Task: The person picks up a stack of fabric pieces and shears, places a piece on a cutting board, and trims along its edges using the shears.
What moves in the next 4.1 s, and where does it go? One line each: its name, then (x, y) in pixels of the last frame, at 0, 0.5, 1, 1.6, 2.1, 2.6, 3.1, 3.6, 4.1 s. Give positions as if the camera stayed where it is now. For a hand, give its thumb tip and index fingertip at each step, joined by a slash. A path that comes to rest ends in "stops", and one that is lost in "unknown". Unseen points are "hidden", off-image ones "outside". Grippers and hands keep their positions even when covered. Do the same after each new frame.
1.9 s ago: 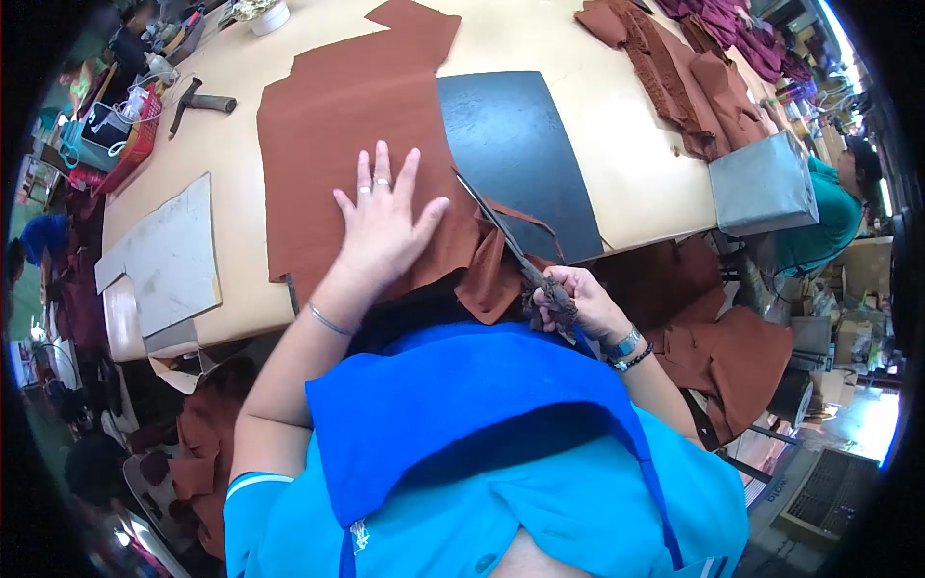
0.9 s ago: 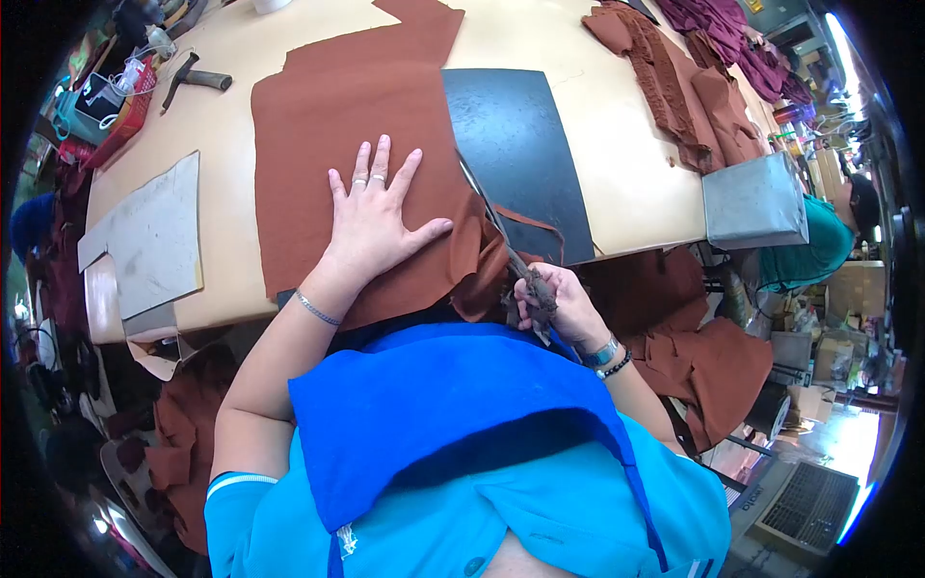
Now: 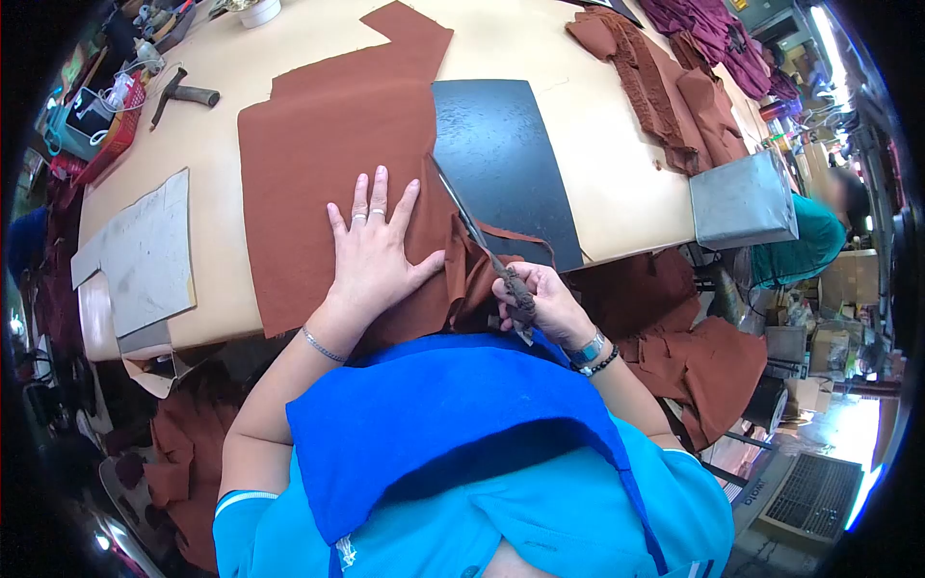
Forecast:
rust-brown fabric piece: hidden (350, 174) (354, 160) (358, 143) hidden hidden hidden hidden (376, 168)
large shears with wrapped handles: (496, 263) (499, 254) (501, 247) (503, 236) (507, 243) (505, 243) (504, 238) (506, 251) (508, 246)
right hand: (496, 282)/(500, 290) (504, 278)/(503, 288) (508, 273)/(506, 279) (513, 254)/(509, 270) (513, 264)/(511, 276) (508, 268)/(513, 276) (507, 258)/(503, 269) (507, 277)/(511, 286) (510, 267)/(513, 277)

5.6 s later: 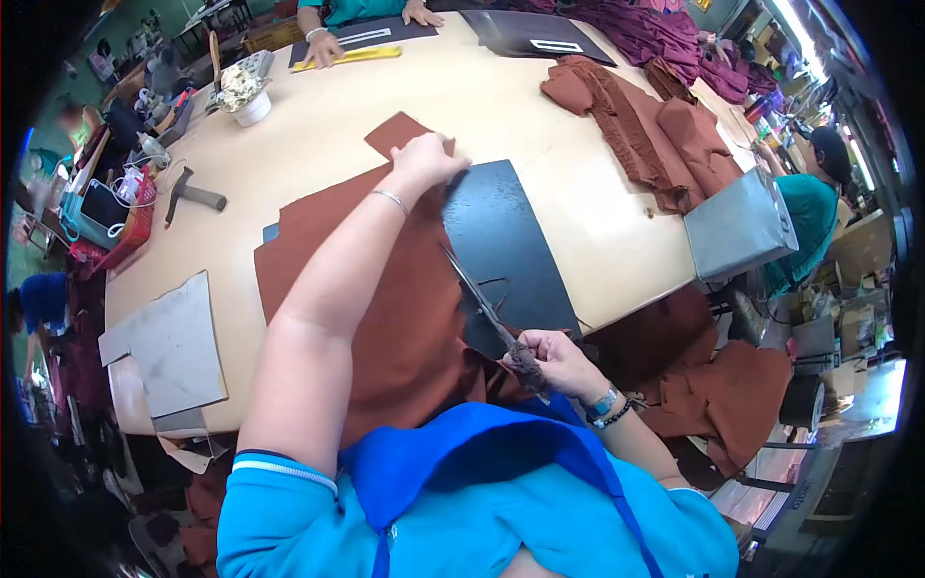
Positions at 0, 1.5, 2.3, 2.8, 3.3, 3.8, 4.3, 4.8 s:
rust-brown fabric piece: (405, 289) (394, 320) (398, 320) (400, 320) (399, 321) hidden hidden hidden
left hand: (470, 163)/(444, 146) (419, 284)/(408, 209) unknown

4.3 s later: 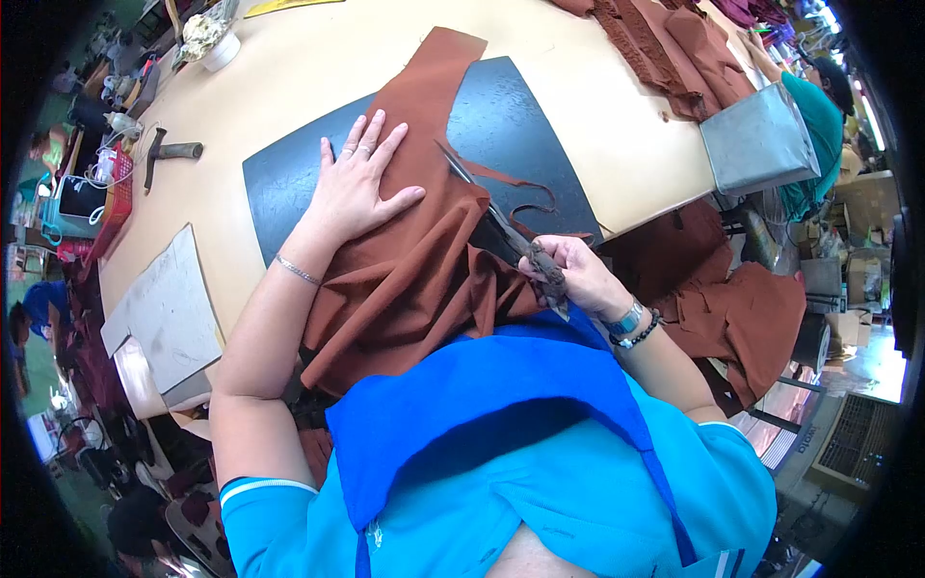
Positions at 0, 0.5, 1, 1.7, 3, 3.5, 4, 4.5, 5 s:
rust-brown fabric piece: hidden hidden (411, 238) (428, 254) (441, 249) (445, 256) (453, 265) (461, 275) (471, 287)
right hand: (523, 263)/(526, 271) (523, 262)/(523, 269) (526, 262)/(533, 274) (525, 261)/(527, 270) (521, 258)/(510, 259) (526, 258)/(514, 260) stops

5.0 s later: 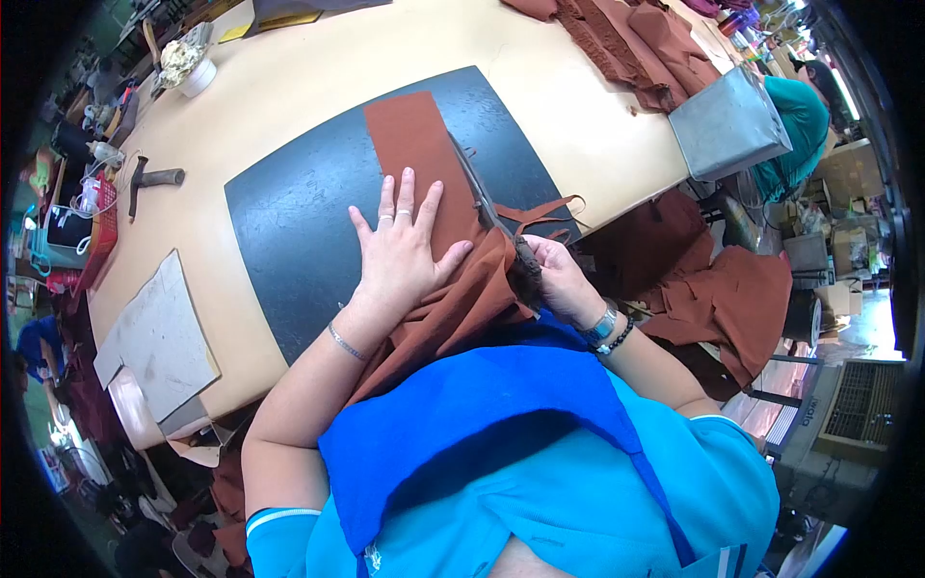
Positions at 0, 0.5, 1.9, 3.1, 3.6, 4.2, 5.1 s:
rust-brown fabric piece: (455, 292) (458, 302) (457, 292) (401, 309) (387, 238) (385, 233) hidden
large shears with wrapped handles: (500, 228) (499, 225) (502, 194) (529, 196) (533, 226) (524, 220) (504, 209)
thin rust-brown fabric trimming: (548, 208) (548, 208) (548, 208) (522, 170) (527, 141) stops
left hand: (461, 245)/(434, 187) (462, 256)/(442, 197) (463, 203)/(445, 160) (414, 239)/(426, 192) (356, 296)/(395, 255) (356, 297)/(396, 255) unknown
right hand: (508, 256)/(499, 261) (509, 250)/(494, 253) (496, 212)/(500, 235) (561, 200)/(548, 237) (573, 257)/(577, 261) (569, 253)/(577, 256) (547, 238)/(556, 245)

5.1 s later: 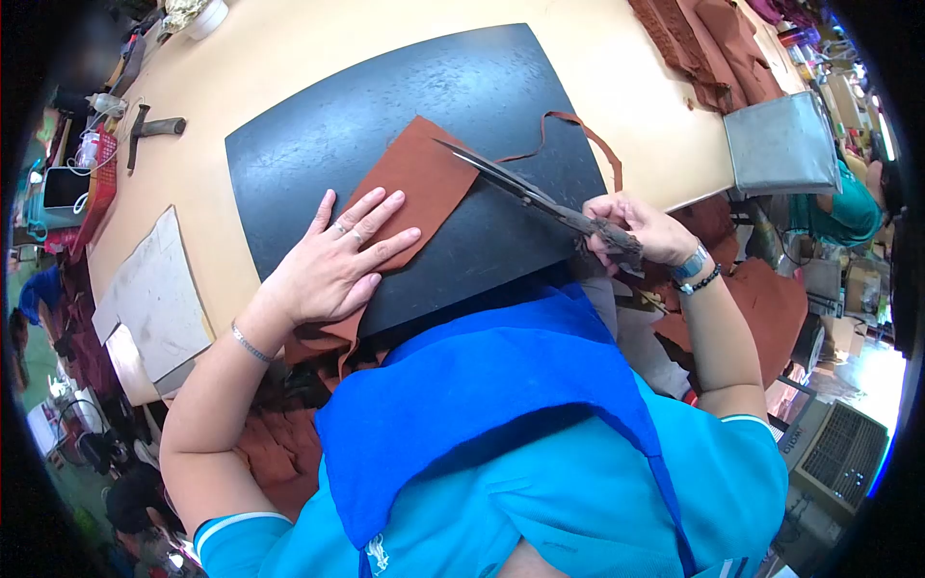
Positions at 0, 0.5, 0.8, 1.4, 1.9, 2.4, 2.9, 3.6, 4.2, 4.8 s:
rust-brown fabric piece: hidden hidden (409, 195) (411, 196) (400, 204) (196, 301) (125, 243) (122, 256) stops
large shears with wrapped handles: (549, 207) (547, 200) (533, 190) (524, 178) (592, 139) (671, 116) stops
thin rust-brown fabric trimming: (581, 124) (581, 124) (581, 124) (581, 124) (556, 118) (572, 123) (605, 144) (633, 165) stops
right hand: (589, 241)/(595, 247) (584, 236)/(589, 240) (566, 218)/(568, 223) (555, 205)/(556, 212) (638, 163)/(632, 175) (671, 142)/(683, 138) (604, 144)/(605, 133) unknown

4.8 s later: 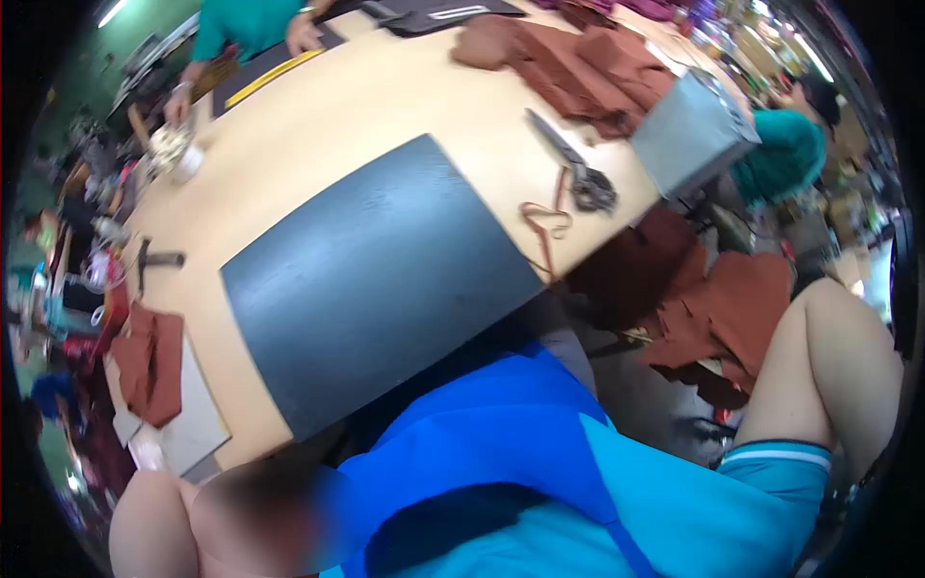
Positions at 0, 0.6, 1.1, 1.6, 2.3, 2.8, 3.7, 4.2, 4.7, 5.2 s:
large shears with wrapped handles: (575, 163) (575, 163) (575, 163) (575, 163) (575, 163) (575, 163) (586, 163) (498, 244) (432, 254) (419, 247)
rust-brown fabric piece with two long extensions: (730, 315) (730, 315) (742, 316) (780, 177) (313, 198) (315, 240) (303, 283) (268, 268) stops
left hand: outside/(506, 556) (468, 461)/(545, 347) (323, 390)/(360, 269) (301, 243)/(319, 224) (271, 240)/(251, 213) (225, 279)/(196, 257) (303, 317)/(275, 254) (394, 226)/(387, 184) (393, 232)/(380, 196) (395, 237)/(381, 200)

